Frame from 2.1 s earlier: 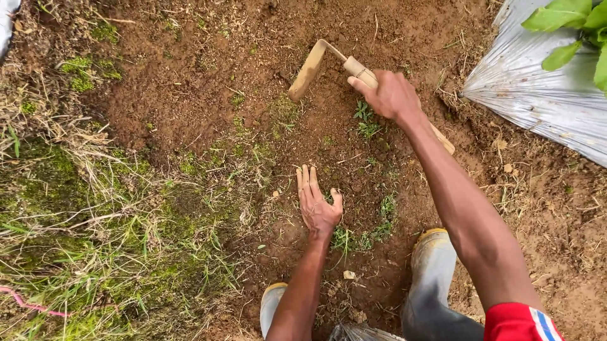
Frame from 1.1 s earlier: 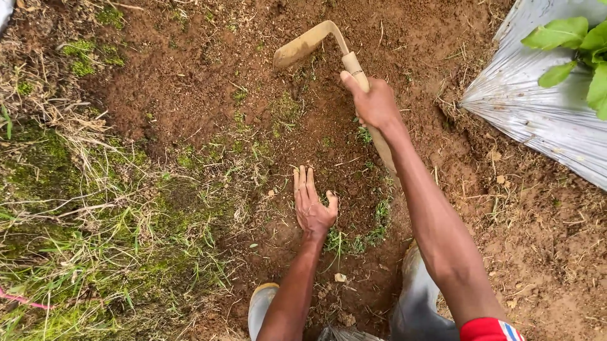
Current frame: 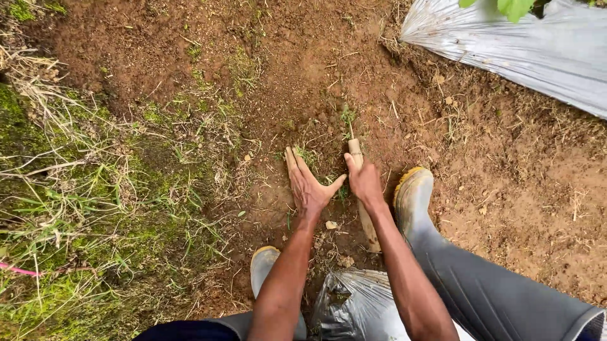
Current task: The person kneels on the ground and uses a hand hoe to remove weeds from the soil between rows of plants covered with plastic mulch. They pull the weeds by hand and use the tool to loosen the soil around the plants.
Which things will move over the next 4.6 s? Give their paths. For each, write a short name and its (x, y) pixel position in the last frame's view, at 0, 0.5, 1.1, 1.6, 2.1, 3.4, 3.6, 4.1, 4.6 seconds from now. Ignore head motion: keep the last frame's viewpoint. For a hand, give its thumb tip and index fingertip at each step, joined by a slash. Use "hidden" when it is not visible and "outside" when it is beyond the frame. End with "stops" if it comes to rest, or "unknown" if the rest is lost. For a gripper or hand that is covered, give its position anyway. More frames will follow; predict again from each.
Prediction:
wooden-handled hand hoe: (357, 158) (370, 154) (391, 153) (402, 154) (419, 143) (398, 134) (382, 160) (427, 134) (426, 122)
clump of green weeds and soil: (327, 175) (327, 175) (327, 175) (327, 175) (327, 175) (327, 175) (327, 175) (327, 166) (324, 158)
left hand: (344, 179)/(294, 150) (340, 138)/(308, 110) (345, 149)/(330, 131) (326, 142)/(308, 128) (333, 143)/(317, 129) (328, 143)/(309, 131) (331, 142)/(308, 129) (365, 117)/(365, 107) (363, 108)/(366, 109)
right hand: (347, 161)/(352, 167) (364, 161)/(374, 162) (386, 155)/(384, 160) (395, 159)/(395, 162) (413, 144)/(406, 148) (390, 138)/(388, 142) (375, 162)/(376, 166) (418, 138)/(415, 141) (418, 123)/(411, 126)

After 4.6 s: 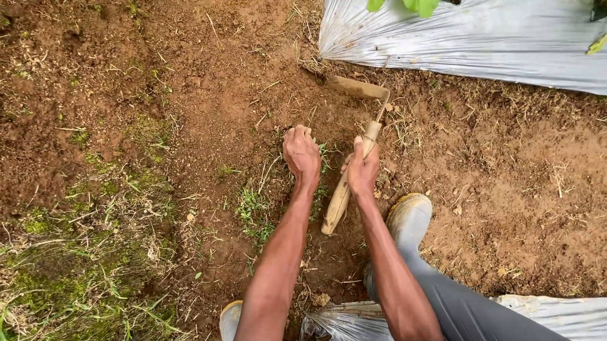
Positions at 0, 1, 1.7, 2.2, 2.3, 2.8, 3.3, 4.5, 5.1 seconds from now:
wooden-handled hand hoe: (369, 138) (327, 206) (325, 195) (310, 168) (312, 178) (315, 218) (319, 211) (319, 233) (321, 236)
clump of green weeds and soil: (277, 194) (293, 206) (287, 222) (287, 222) (287, 222) (297, 211) (295, 207) (284, 207) (294, 197)
left hand: (306, 132)/(310, 132) (267, 185)/(270, 184) (230, 181)/(207, 168) (258, 191)/(251, 178) (236, 201)/(225, 194) (294, 194)/(249, 181) (284, 192)/(270, 181) (260, 226)/(227, 211) (314, 219)/(290, 191)
right hand: (360, 142)/(356, 144) (319, 210)/(319, 213) (318, 203)/(318, 205) (304, 177)/(308, 181) (306, 189)/(312, 192) (308, 229)/(312, 232) (315, 225)/(320, 227) (313, 234)/(315, 240) (316, 239)/(315, 242)

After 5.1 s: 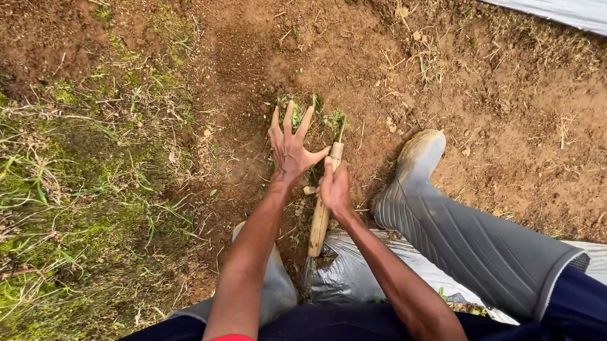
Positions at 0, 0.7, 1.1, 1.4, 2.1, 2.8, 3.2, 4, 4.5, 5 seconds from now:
wooden-handled hand hoe: (334, 161) (328, 130) (456, 6) hidden hidden hidden hidden hidden hidden hidden
clump of green weeds and soil: (310, 121) (308, 90) outside hidden hidden hidden hidden hidden hidden hidden
left hand: (329, 145)/(311, 108) (326, 110)/(301, 71) outside unknown
right hand: (330, 163)/(327, 168) (332, 132)/(328, 140) (452, 8)/(428, 32) unknown

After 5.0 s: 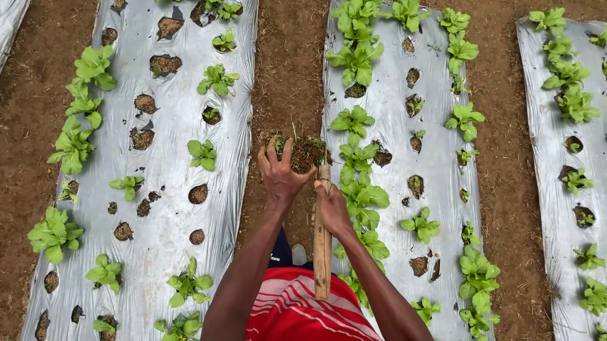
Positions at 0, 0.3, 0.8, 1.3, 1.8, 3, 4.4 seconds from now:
wooden-handled hand hoe: (323, 184) (318, 104) outside outside outside outside outside
clump of green weeds and soil: (301, 152) (299, 81) outside outside outside outside outside
left hand: (320, 167)/(288, 141) (315, 78)/(288, 54) outside outside outside outside outside
right hand: (321, 185)/(328, 188) (318, 106)/(324, 116) outside/(316, 1) outside outside outside outside

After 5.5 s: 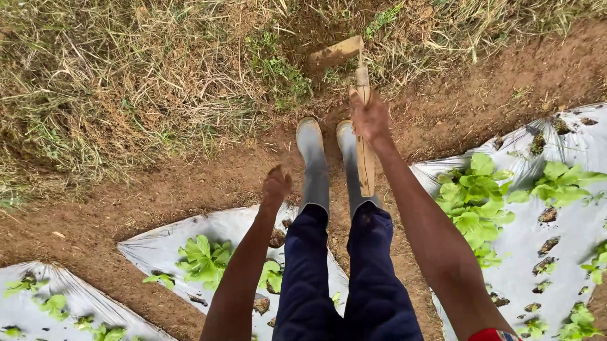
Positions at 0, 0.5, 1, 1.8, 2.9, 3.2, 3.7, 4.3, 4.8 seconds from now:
wooden-handled hand hoe: (363, 91) (430, 266) outside outside outside outside outside outside outside
left hand: (290, 175)/(282, 169) (354, 244)/(340, 216) outside/(455, 340) outside outside outside outside outside outside
right hand: (355, 96)/(362, 101) (417, 281)/(420, 257) outside outside outside outside outside outside outside

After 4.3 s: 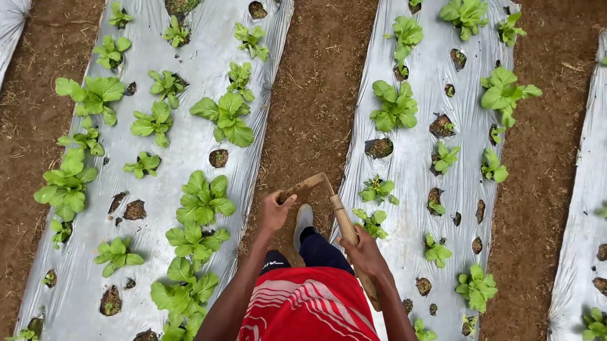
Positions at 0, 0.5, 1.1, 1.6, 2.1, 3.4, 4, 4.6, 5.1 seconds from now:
wooden-handled hand hoe: (342, 216) (393, 89) outside outside outside outside outside outside outside
left hand: (296, 199)/(294, 201) (314, 90)/(318, 85) outside outside outside outside outside stops
right hand: (341, 237)/(344, 238) (386, 101)/(385, 109) outside outside outside outside outside outside outside

